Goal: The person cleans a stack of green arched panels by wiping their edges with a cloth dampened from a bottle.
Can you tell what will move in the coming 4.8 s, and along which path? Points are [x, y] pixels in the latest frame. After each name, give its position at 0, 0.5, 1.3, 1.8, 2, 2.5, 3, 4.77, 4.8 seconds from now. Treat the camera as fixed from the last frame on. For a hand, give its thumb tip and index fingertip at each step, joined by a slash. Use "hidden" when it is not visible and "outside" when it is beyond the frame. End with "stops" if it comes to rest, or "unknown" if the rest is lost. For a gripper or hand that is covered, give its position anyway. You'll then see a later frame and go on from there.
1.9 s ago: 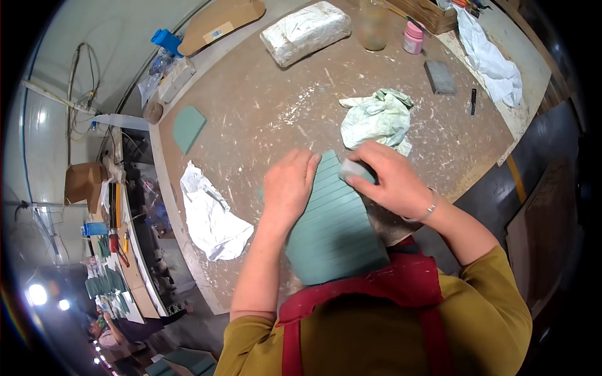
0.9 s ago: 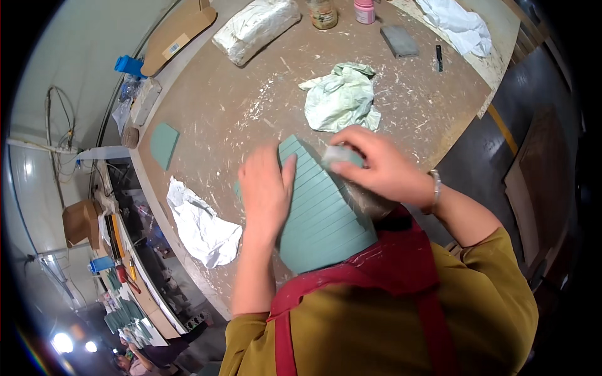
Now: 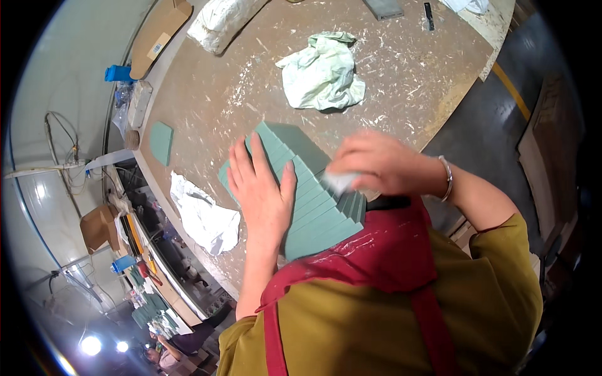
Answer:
stack of green arched panels: [301, 193] [301, 192] [302, 192] [304, 191] [302, 190] [297, 194] [287, 188] [337, 168] [334, 167]
small green sanding pad: [340, 181] [347, 209] [351, 188] [363, 192] [359, 210] [362, 131] [359, 69] stops
green-stained white cloth: [322, 73] [322, 73] [322, 73] [322, 73] [322, 73] [312, 76] [288, 86] stops
right hand: [352, 188]/[334, 174] [364, 204]/[345, 207] [364, 191]/[349, 196] [375, 190]/[361, 194] [376, 205]/[361, 208] [330, 73]/[320, 44] [284, 116]/[269, 120] unknown

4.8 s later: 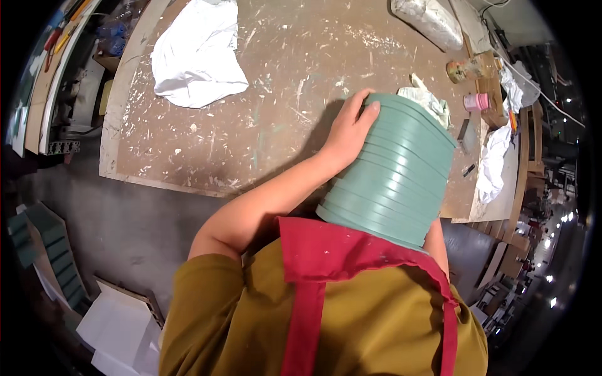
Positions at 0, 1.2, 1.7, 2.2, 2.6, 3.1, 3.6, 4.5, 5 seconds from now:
stack of green arched panels: [391, 171] [377, 146] [381, 149] [384, 151] [388, 118] [388, 109] [381, 109] [382, 102] [374, 92]
single green arched panel: hidden hidden hidden hidden hidden [387, 151] [388, 177] [379, 150] [410, 172]
left hand: [375, 105]/[370, 92] [334, 189]/[315, 179] [325, 172]/[318, 141] [344, 103]/[331, 85] [356, 65]/[340, 56] [343, 173]/[346, 151] [331, 183]/[342, 170] [337, 159]/[327, 144] [366, 173]/[378, 155]

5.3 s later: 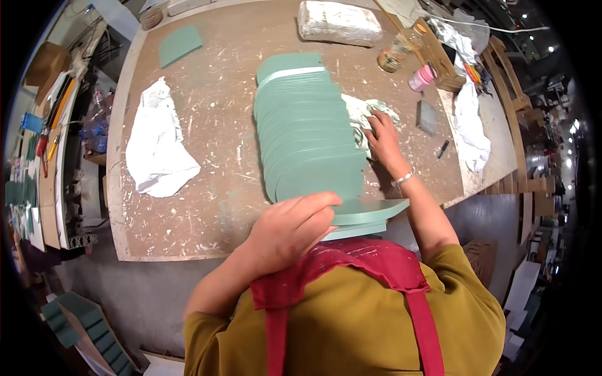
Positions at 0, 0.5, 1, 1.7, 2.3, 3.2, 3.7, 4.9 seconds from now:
single green arched panel: [356, 211] [331, 191] [324, 168] stops
green-stained white cloth: [365, 118] [377, 97] [444, 34] [421, 16] [419, 63] [415, 88] [417, 91] [404, 49]
clear bottle with orange cap: [400, 50] [400, 50] [400, 50] [400, 50] [352, 61] [362, 54] [370, 77] [364, 46]
left hand: [324, 227]/[325, 215] [296, 201]/[290, 188] [272, 172]/[266, 164] [304, 85]/[295, 58] [345, 76]/[349, 39] [338, 53]/[357, 32] [347, 79]/[367, 58] [369, 62]/[364, 42]
right hand: [365, 132]/[368, 117] [396, 95]/[388, 93] [461, 32]/[453, 28] [427, 20]/[427, 11] [408, 57]/[402, 50] [400, 99]/[398, 76] [409, 86]/[401, 78] [407, 41]/[397, 37]

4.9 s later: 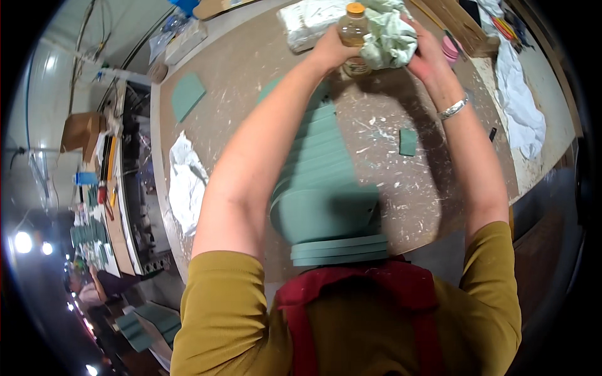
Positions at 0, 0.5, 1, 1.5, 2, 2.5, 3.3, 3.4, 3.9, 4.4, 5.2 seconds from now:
single green arched panel: [327, 214] [327, 214] [342, 222] [319, 225] [334, 186] [321, 173] [315, 193] [317, 192] [292, 190] [276, 214] [289, 199]
green-stained white cloth: [388, 36] [405, 66] [409, 134] [396, 132] [344, 147] [319, 136] [339, 162] [358, 142] [321, 172] [276, 196] [315, 178]
left hand: [367, 57]/[356, 32] [288, 216]/[280, 200] [304, 237]/[300, 223] [299, 248]/[290, 239] [317, 204]/[305, 184] [308, 202]/[307, 170] [305, 222]/[295, 195] [299, 226]/[286, 206] [287, 220]/[269, 198] [276, 241]/[254, 220] [276, 246]/[258, 223]
right hand: [401, 14]/[388, 12] [422, 54]/[409, 49] [430, 117]/[420, 99] [424, 124]/[421, 90] [383, 180]/[355, 155] [355, 176]/[332, 138] [363, 144]/[344, 126] [378, 119]/[361, 110] [328, 152]/[310, 128] [303, 216]/[286, 171] [327, 148]/[321, 114]

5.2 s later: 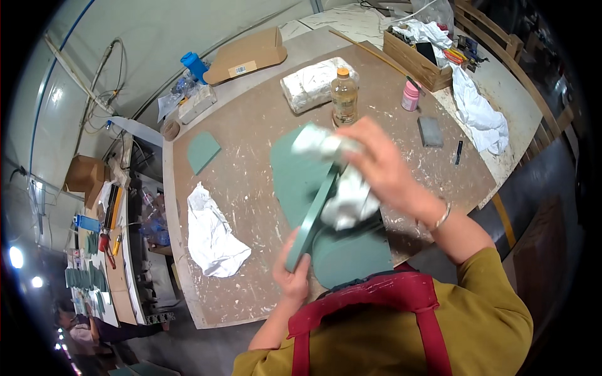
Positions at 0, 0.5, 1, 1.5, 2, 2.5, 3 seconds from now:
single green arched panel: [313, 216] [322, 212] [331, 207] [324, 198] [344, 157] [333, 173] [324, 190]
green-stained white cloth: [340, 177] [365, 159] [371, 179] [370, 181] [314, 166] [359, 176] [334, 145]
left hand: [305, 257]/[289, 236] [309, 254]/[298, 234] [319, 244]/[312, 225] [320, 217]/[312, 201] [327, 202]/[327, 191] [332, 191]/[323, 168] [332, 189]/[326, 180]
right hand: [347, 155]/[340, 137] [368, 124]/[370, 130] [363, 148]/[370, 149] [370, 144]/[369, 149] [311, 208]/[309, 205] [350, 143]/[345, 138] [331, 174]/[317, 172]

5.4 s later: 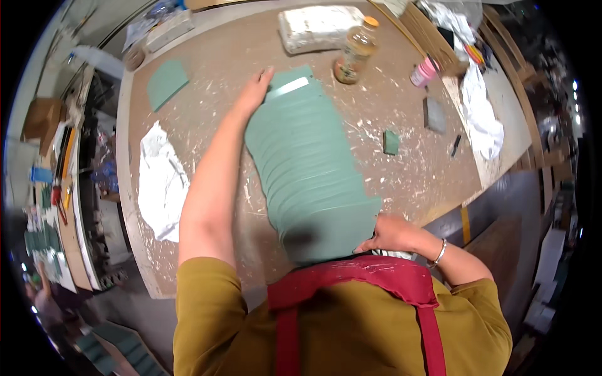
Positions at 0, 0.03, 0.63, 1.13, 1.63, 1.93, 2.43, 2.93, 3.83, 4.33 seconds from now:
stack of green arched panels: [309, 167] [307, 166] [301, 166] [313, 180] [319, 209] [319, 210] [319, 209] [304, 210] [318, 210] [339, 214]
single green arched panel: [331, 231] [329, 231] [320, 226] [319, 240] hidden hidden hidden hidden hidden hidden
green-stained white cloth: [393, 254] [391, 255] [387, 254] [391, 256] [416, 234] [410, 197] [415, 163] stops
left hand: [275, 75]/[265, 73] [279, 74]/[268, 73] [271, 84]/[263, 93] [295, 116]/[286, 116] [280, 152]/[277, 149] [284, 154]/[282, 151] [256, 171]/[254, 146] [239, 226]/[248, 212] [249, 182]/[257, 168] [274, 187]/[275, 171]
right hand: [359, 252]/[362, 229] [357, 252]/[361, 229] [353, 249]/[358, 218] [356, 250]/[358, 224] [377, 255]/[374, 239] [413, 170]/[412, 155] [362, 142]/[325, 130] [352, 150]/[327, 142] [357, 148]/[335, 147] [377, 157]/[356, 156]

